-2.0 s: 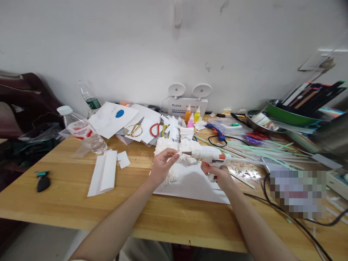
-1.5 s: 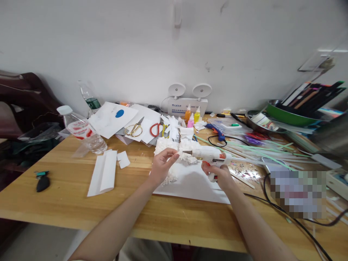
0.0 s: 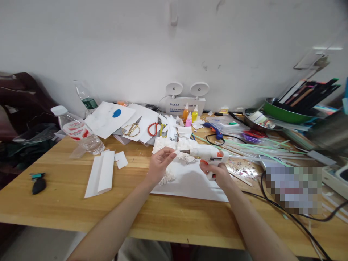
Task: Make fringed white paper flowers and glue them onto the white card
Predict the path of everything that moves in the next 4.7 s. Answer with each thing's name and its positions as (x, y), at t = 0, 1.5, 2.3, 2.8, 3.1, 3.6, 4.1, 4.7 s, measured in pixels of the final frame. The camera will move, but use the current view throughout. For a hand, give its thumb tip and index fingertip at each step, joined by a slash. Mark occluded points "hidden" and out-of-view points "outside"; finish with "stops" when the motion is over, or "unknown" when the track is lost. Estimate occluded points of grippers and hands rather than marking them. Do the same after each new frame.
white hot glue gun: (207, 153) (213, 137) (216, 138) stops
small white paper flower: (176, 153) (171, 149) (162, 175) hidden hidden hidden hidden hidden
left hand: (175, 154)/(175, 154) (170, 151)/(171, 151) (161, 177)/(161, 176) (170, 182)/(172, 182) (173, 179)/(172, 182) (175, 178)/(172, 182) (176, 179)/(173, 182) (170, 181)/(176, 179)
right hand: (202, 165)/(206, 170) (207, 139)/(212, 138) (173, 177)/(173, 168) (194, 159)/(191, 156) (195, 158)/(193, 156) (198, 157)/(195, 157) (199, 157)/(195, 158) (195, 161)/(192, 162)

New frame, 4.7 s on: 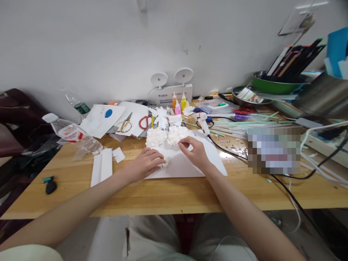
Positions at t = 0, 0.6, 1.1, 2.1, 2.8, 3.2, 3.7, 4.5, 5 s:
left hand: (161, 166)/(166, 164) (165, 167)/(167, 165) (162, 168)/(164, 168) (163, 167)/(165, 167) (162, 167)/(165, 167) (161, 167)/(165, 166) (164, 176)/(170, 161) (159, 119)/(159, 116) (162, 118)/(162, 118)
right hand: (181, 145)/(179, 146) (167, 162)/(168, 163) (168, 164)/(168, 162) (173, 158)/(170, 155) (175, 156)/(172, 154) (176, 155)/(173, 152) (177, 153)/(174, 150) (181, 147)/(178, 146) (181, 146)/(178, 144)

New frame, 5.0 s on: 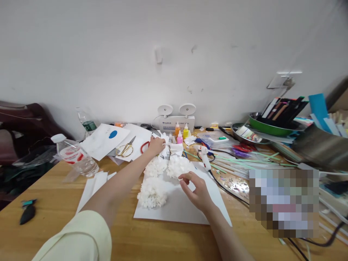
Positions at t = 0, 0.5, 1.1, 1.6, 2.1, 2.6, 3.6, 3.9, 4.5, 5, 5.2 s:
white fringed paper strip: hidden (167, 159) (178, 210) (173, 179) stops
left hand: (165, 145)/(165, 145) (165, 151)/(168, 151) (182, 191)/(182, 178) (170, 178)/(171, 181) (173, 184)/(173, 188) (170, 184)/(171, 188) (172, 185)/(172, 189) (170, 184)/(172, 186) stops
right hand: (183, 182)/(179, 180) (189, 174)/(186, 170) (179, 181)/(180, 184) (179, 181)/(175, 178) (176, 184)/(176, 185) (175, 185)/(176, 187) (174, 186)/(175, 188) (175, 186)/(176, 188) (174, 187)/(175, 188) (175, 185)/(175, 186) (175, 185)/(175, 186)

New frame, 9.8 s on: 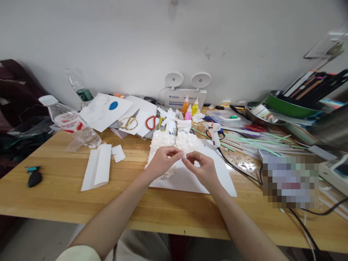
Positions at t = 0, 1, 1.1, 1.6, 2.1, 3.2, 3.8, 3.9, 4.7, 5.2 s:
left hand: (184, 153)/(186, 157) (185, 153)/(188, 158) (186, 154)/(189, 158) (186, 155)/(188, 157) (184, 155)/(186, 158) (181, 155)/(183, 157) (182, 155)/(185, 158) (182, 155)/(186, 158) (183, 157)/(189, 156) (182, 158)/(186, 146)
right hand: (185, 159)/(186, 161) (188, 156)/(186, 155) (188, 156)/(186, 154) (188, 155)/(185, 151) (187, 155)/(186, 154) (186, 158)/(186, 159) (185, 158)/(186, 155) (186, 158)/(186, 155) (186, 156)/(186, 153) (187, 156)/(184, 152)

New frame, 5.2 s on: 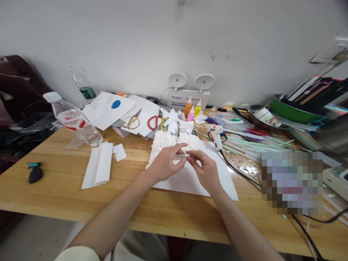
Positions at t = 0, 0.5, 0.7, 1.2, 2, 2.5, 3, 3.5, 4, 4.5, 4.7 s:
left hand: (185, 159)/(189, 147) (185, 158)/(187, 160) (185, 157)/(187, 160) (184, 157)/(185, 159) (184, 155)/(186, 160) (185, 155)/(187, 156) (185, 155)/(186, 157) (185, 154)/(186, 156) (186, 154)/(188, 157) stops
right hand: (189, 157)/(186, 153) (188, 157)/(187, 156) (188, 157)/(187, 156) (187, 159)/(187, 160) (187, 161)/(187, 160) (189, 158)/(190, 157) (189, 157)/(190, 157) (187, 160)/(188, 160) (189, 158)/(190, 155) stops

